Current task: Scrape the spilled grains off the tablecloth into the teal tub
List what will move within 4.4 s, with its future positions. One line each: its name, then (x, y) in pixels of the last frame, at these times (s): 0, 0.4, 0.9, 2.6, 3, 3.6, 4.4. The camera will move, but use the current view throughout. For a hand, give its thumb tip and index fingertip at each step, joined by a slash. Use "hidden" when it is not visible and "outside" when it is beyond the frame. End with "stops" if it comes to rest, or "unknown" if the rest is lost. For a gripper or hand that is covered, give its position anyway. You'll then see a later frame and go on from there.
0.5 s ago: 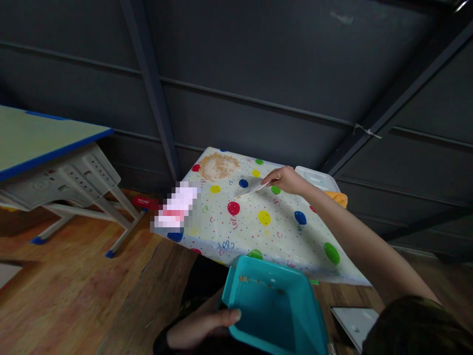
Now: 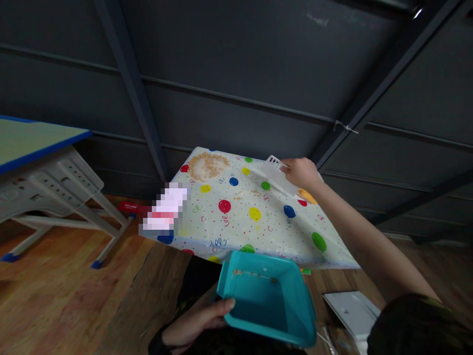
teal plastic tub: (266, 298) (262, 294) (260, 294) (260, 299) (260, 297) (257, 294) (256, 292)
white slotted scraper: (276, 163) (262, 176) (249, 183) (229, 172) (235, 181) (246, 193) (255, 205)
left hand: (231, 301)/(241, 278) (229, 299)/(236, 276) (227, 300)/(233, 275) (226, 305)/(237, 275) (227, 305)/(237, 271) (226, 300)/(233, 269) (222, 297)/(232, 274)
right hand: (283, 169)/(278, 165) (270, 180)/(269, 178) (260, 185)/(254, 181) (227, 158)/(224, 159) (232, 167)/(229, 169) (241, 179)/(237, 179) (256, 190)/(252, 188)

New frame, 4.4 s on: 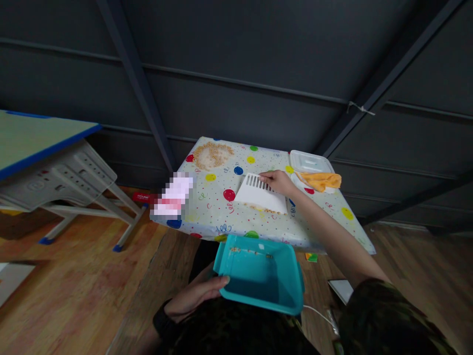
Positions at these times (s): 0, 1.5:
white slotted scraper: (260, 193) (280, 204)
right hand: (260, 178)/(257, 177) (291, 190)/(290, 191)

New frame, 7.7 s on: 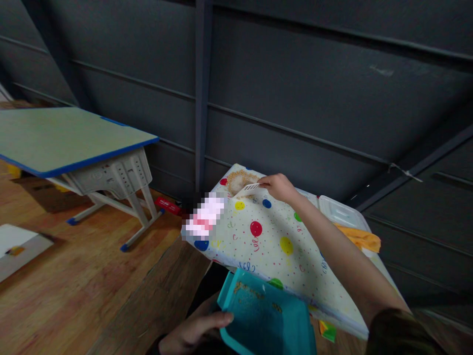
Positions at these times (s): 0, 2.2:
white slotted scraper: (246, 190) (255, 199)
right hand: (263, 184)/(256, 185) (273, 196)/(266, 196)

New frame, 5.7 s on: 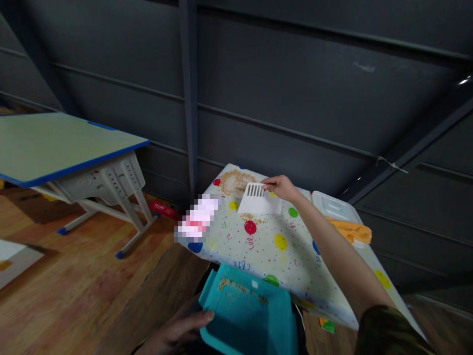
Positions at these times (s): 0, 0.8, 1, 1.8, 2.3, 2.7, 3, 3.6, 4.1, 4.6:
teal plastic tub: (248, 312) (250, 323) stops
white slotted scraper: (259, 199) (258, 203) (258, 204) (268, 205) (265, 219) (266, 234) (266, 246) (261, 258) (274, 214) (261, 205)
left hand: (208, 313)/(223, 288) (212, 313)/(223, 319) (208, 329)/(216, 322) (210, 317)/(222, 326) (212, 316)/(222, 330) (212, 315)/(222, 325) unknown
right hand: (264, 187)/(259, 186) (262, 189)/(258, 187) (260, 191)/(255, 189) (273, 192)/(270, 190) (268, 204)/(263, 201) (267, 217)/(263, 213) (267, 228)/(262, 224) (266, 238)/(257, 231) (282, 199)/(282, 196) (266, 192)/(264, 190)

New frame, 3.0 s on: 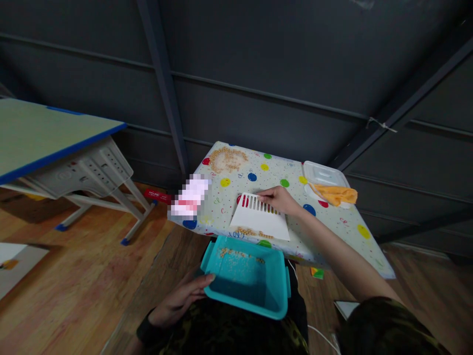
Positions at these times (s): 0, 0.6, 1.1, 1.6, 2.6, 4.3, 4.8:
teal plastic tub: (246, 276) (246, 275) (247, 275) (246, 277) (245, 276) hidden (250, 259)
white slotted scraper: (259, 216) (254, 226) (265, 186) (253, 179) (250, 216) (233, 159) (237, 159)
right hand: (259, 199)/(254, 197) (258, 207)/(249, 202) (273, 170)/(272, 168) (257, 165)/(255, 164) (247, 198)/(243, 197) (246, 154)/(241, 152) (251, 155)/(245, 156)

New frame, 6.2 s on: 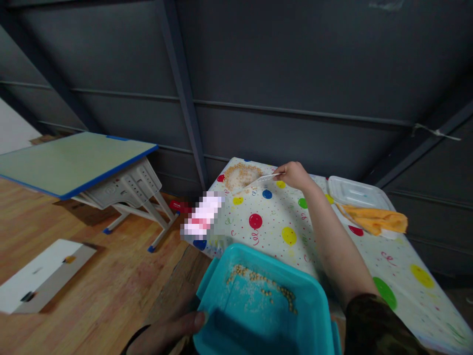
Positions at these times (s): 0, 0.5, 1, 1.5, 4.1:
teal plastic tub: (265, 306) (268, 310) (268, 311) (269, 319) hidden
white slotted scraper: (259, 180) (261, 182) (257, 185) (261, 186) (275, 198)
left hand: (200, 316)/(223, 280) (201, 316)/(220, 278) (203, 316)/(226, 284) (205, 331)/(231, 288) unknown
right hand: (276, 177)/(272, 177) (278, 180)/(272, 179) (276, 179)/(271, 179) (279, 182)/(272, 182) (278, 187)/(275, 185)

